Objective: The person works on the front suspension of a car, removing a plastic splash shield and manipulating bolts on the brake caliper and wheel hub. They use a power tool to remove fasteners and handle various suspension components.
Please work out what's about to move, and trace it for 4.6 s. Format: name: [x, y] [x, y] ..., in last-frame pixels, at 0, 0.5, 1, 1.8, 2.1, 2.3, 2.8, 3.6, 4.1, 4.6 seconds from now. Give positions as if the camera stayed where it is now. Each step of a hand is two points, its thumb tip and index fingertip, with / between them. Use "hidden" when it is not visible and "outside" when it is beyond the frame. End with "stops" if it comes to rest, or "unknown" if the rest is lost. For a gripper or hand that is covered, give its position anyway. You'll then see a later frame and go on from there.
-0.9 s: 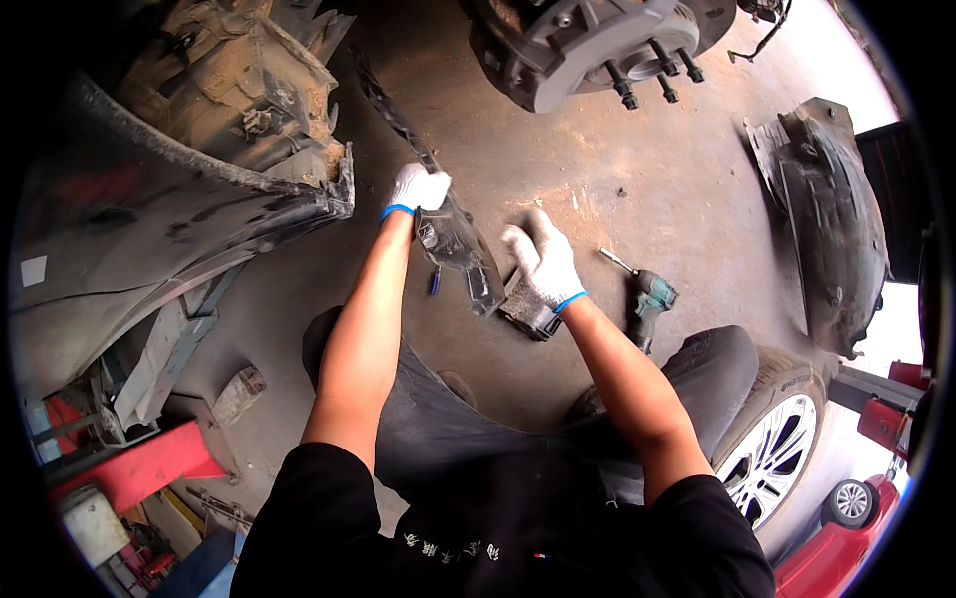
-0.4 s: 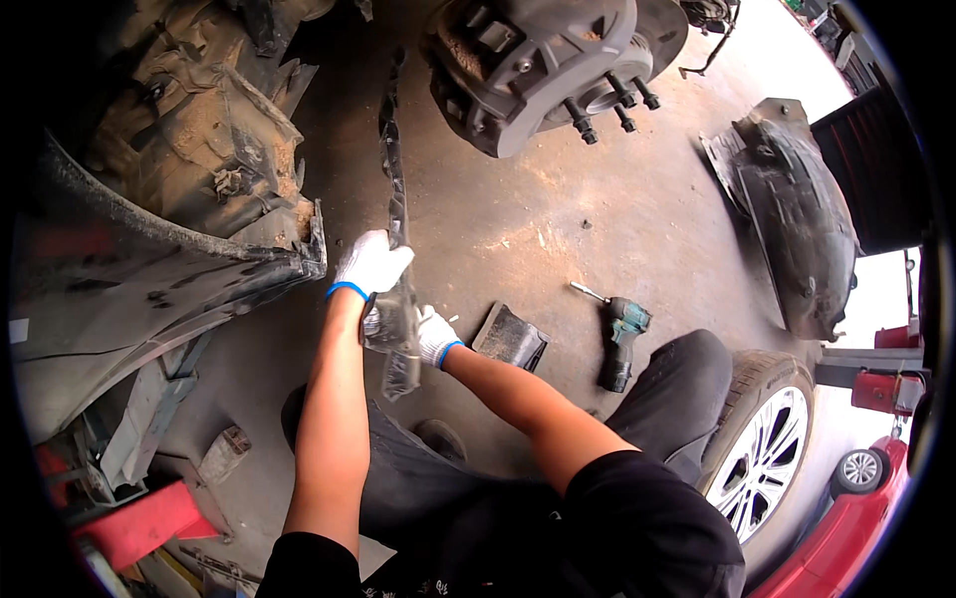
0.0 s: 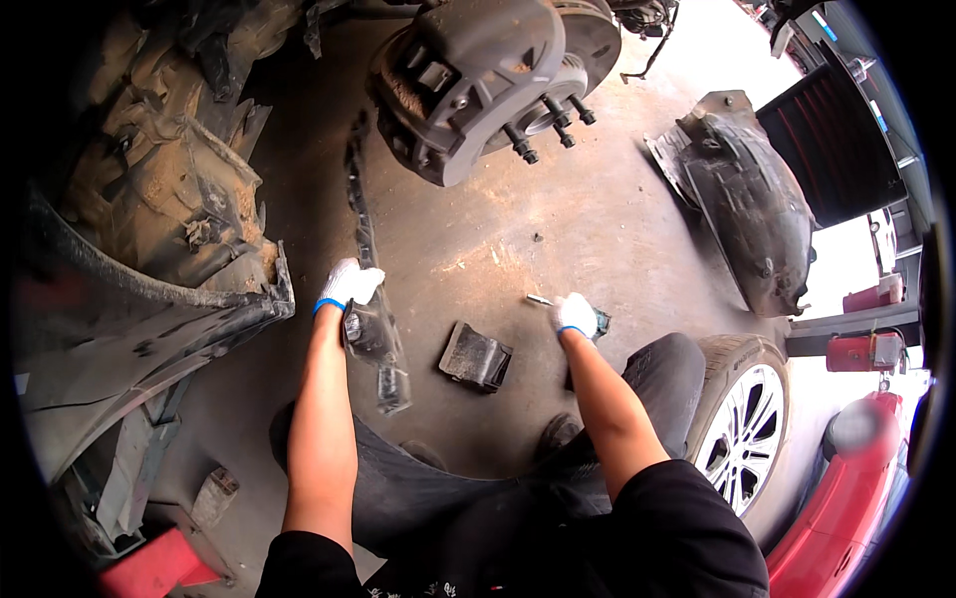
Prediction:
long black plastic splash shield: [366, 277] [416, 275] [420, 290] [418, 287] [413, 279] stops
blue-handled screwdriver: hidden hidden hidden hidden hidden [526, 300] [547, 241] [510, 264] [506, 281] [512, 285]
small dark fastener clip: [536, 236] [536, 236] [539, 245] [544, 258] [501, 261] hidden hidden hidden hidden hidden
left hand: [381, 275]/[369, 282] [408, 237]/[406, 246] [439, 283]/[415, 286] [460, 295]/[449, 302] [492, 262]/[504, 292] [487, 265]/[504, 305] [459, 247]/[484, 292] [459, 251]/[470, 289] [477, 270]/[469, 307] [486, 270]/[486, 316]
right hand: [551, 307]/[558, 305] [568, 289]/[571, 286] [535, 245]/[534, 246] [536, 272]/[535, 270] [508, 260]/[503, 257] [500, 268]/[489, 269] [584, 198]/[560, 211] [523, 274]/[524, 266] [518, 288]/[517, 284] [524, 291]/[531, 295]

